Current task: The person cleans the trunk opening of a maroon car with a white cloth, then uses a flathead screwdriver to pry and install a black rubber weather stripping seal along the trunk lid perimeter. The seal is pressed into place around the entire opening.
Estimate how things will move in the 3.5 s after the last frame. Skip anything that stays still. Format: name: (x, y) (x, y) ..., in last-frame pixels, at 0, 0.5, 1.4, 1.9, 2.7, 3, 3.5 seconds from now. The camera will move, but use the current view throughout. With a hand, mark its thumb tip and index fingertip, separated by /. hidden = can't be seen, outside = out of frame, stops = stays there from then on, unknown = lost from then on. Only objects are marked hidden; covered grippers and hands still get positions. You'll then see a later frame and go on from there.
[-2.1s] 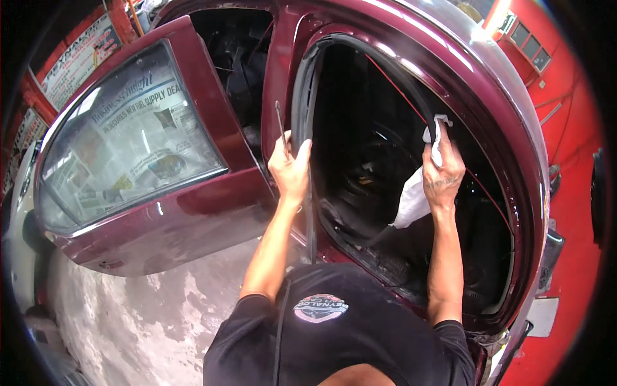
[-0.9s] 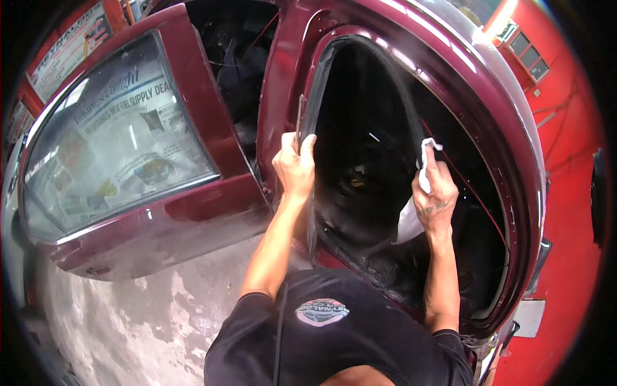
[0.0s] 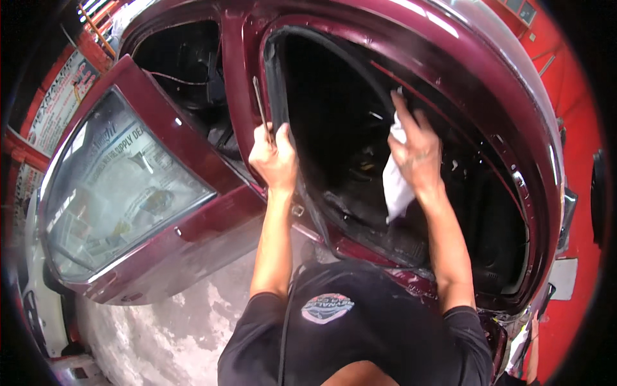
black rubber weather seal: (294, 31) (285, 37) (290, 157) (320, 96) (337, 152) (330, 159) (407, 180)
white cloth: (396, 179) (296, 149) (294, 163) (304, 169) (357, 185) (378, 207) (383, 208)
flathead screwdriver with orange handle: (263, 118) (267, 124) (281, 178) (292, 182) (328, 144) (313, 130) (337, 194)
left hand: (282, 126)/(276, 129) (284, 133)/(279, 131) (293, 184)/(290, 180) (310, 188)/(305, 185) (353, 161)/(339, 136) (347, 134)/(342, 129) (352, 210)/(350, 192)
right hand: (394, 139)/(392, 100) (289, 121)/(289, 100) (282, 119)/(278, 117) (289, 144)/(299, 125) (353, 137)/(355, 92) (377, 183)/(374, 179) (392, 198)/(392, 181)

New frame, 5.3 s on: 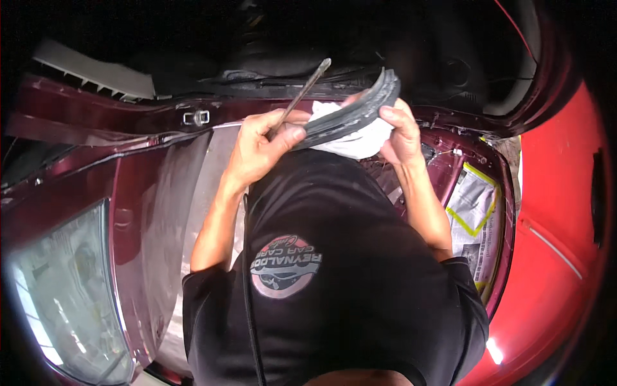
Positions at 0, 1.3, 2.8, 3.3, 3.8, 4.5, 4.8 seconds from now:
black rubber weather seal: (347, 119) (310, 129) (309, 142) (312, 144) (314, 144) (312, 137) (311, 135)
white cloth: (355, 141) (357, 149) (350, 128) (359, 108) (355, 116) (357, 103) (347, 99)
flathead screwdriver with orange handle: (289, 108) (287, 118) (268, 152) (292, 152) (276, 146) (292, 148) (299, 147)
left hand: (307, 135)/(306, 118) (313, 148)/(308, 118) (301, 158)/(296, 138) (307, 155)/(308, 141) (303, 159)/(297, 141) (304, 145)/(307, 136) (312, 144)/(306, 134)
right hand: (385, 108)/(357, 97) (330, 142)/(320, 111) (333, 156)/(330, 133) (327, 153)/(323, 137) (342, 150)/(334, 128) (328, 145)/(325, 131) (323, 145)/(326, 131)

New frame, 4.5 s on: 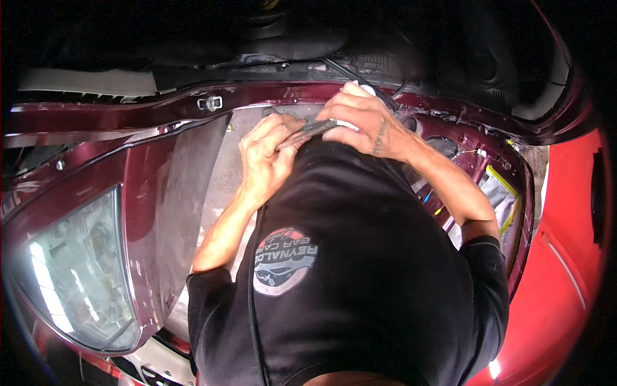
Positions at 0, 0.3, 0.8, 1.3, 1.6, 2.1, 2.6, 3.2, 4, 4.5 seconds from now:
black rubber weather seal: (312, 130) (312, 128) (319, 113) (348, 117) (358, 124) (360, 136) (344, 141) (338, 139) (309, 117) (321, 111)
white cloth: (362, 95) (352, 91) (349, 79) (358, 76) (385, 74) (376, 91) (364, 92) (365, 81) (395, 72) (377, 80)
flathead screwdriver with orange handle: (291, 141) (299, 140) (267, 107) (303, 106) (317, 103) (354, 134) (317, 136) (309, 123) (176, 135) (272, 104)
left hand: (304, 138)/(306, 129) (312, 137)/(307, 126) (308, 138)/(291, 107) (332, 139)/(329, 111) (341, 137)/(339, 113) (359, 147)/(353, 130) (331, 150)/(332, 128) (326, 149)/(323, 128) (223, 136)/(221, 112) (296, 136)/(288, 110)
right hand: (329, 139)/(327, 124) (325, 139)/(328, 124) (359, 120)/(357, 99) (384, 134)/(380, 106) (383, 143)/(377, 112) (370, 148)/(372, 135) (375, 155)/(370, 136) (366, 146)/(367, 131) (361, 132)/(357, 97) (367, 130)/(358, 100)

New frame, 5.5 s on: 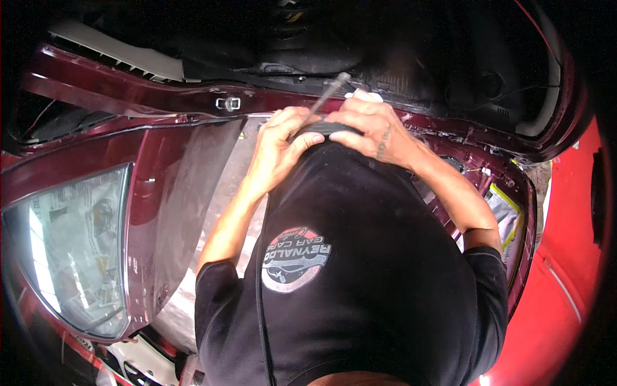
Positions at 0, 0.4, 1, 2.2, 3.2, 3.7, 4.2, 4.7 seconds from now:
black rubber weather seal: (325, 127) (319, 130) (325, 121) (208, 5) hidden hidden hidden (64, 62)
white cloth: (364, 96) (354, 97) (372, 85) (363, 60) (220, 10) (221, 2) outside (244, 38)
flathead screwdriver with orange handle: (308, 116) (321, 129) (313, 120) (155, 91) hidden (47, 65) (46, 74) (37, 94)
left hand: (321, 136)/(317, 121) (319, 131)/(318, 122) (315, 134)/(313, 116) (183, 58)/(163, 55) (65, 31)/(62, 37) (72, 41)/(72, 44) (72, 48)/(72, 48) (62, 63)/(63, 57)
right hand: (338, 140)/(334, 120) (332, 136)/(335, 126) (351, 133)/(350, 119) (370, 70)/(376, 32) unknown

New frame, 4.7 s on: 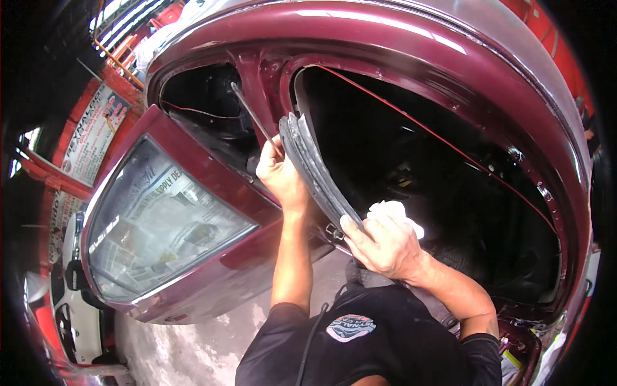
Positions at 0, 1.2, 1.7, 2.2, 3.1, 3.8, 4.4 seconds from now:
black rubber weather seal: (299, 140) (314, 69) (312, 68) (316, 69) (314, 72) (305, 77) (334, 81)
white cloth: (397, 215) (389, 206) (384, 202) (388, 201) (358, 186) (333, 178) (344, 174)
flathead screwdriver with orange handle: (262, 129) (267, 84) (273, 84) (268, 69) (258, 63) (275, 142) (349, 200)
left hand: (293, 136)/(293, 131) (299, 112)/(295, 117) (298, 103)/(293, 112) (300, 85)/(281, 89) (295, 79)/(274, 87) (302, 149)/(297, 163) (351, 207)/(343, 195)
right hand: (358, 239)/(350, 219) (381, 166)/(375, 133) (375, 160)/(376, 123) (363, 156)/(365, 117) (339, 123)/(346, 115) (300, 120)/(311, 102) (327, 111)/(328, 109)

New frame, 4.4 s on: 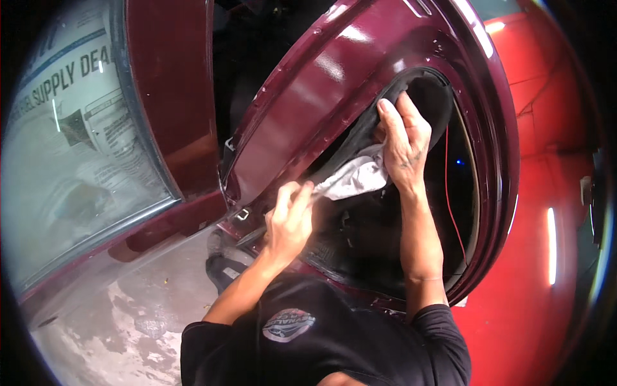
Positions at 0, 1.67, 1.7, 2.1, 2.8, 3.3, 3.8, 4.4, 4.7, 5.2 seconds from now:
black rubber weather seal: (400, 82) (410, 86) (410, 86) (415, 91) (420, 102) (416, 90) (410, 90) (408, 84) (393, 72) (397, 67)
white cloth: (357, 176) (358, 163) (357, 163) (362, 164) (364, 169) (355, 169) (356, 167) (354, 170) (356, 158) (358, 147)
flathead screwdriver with orange handle: (310, 193) (333, 184) (333, 184) (335, 187) (336, 192) (328, 184) (323, 182) (311, 183) (290, 164) (316, 154)
left hand: (308, 201)/(309, 186) (320, 180)/(319, 171) (319, 180)/(318, 171) (319, 180)/(317, 170) (320, 184)/(319, 174) (319, 186)/(318, 175) (314, 185)/(315, 175) (314, 185)/(313, 176) (310, 179)/(303, 174) (319, 165)/(311, 165)
right hand: (382, 105)/(376, 100) (379, 107)/(393, 90) (375, 107)/(394, 89) (386, 117)/(388, 100) (391, 125)/(396, 102) (380, 109)/(384, 96) (377, 113)/(381, 104) (375, 104)/(382, 114) (375, 90)/(373, 105) (366, 82)/(372, 83)

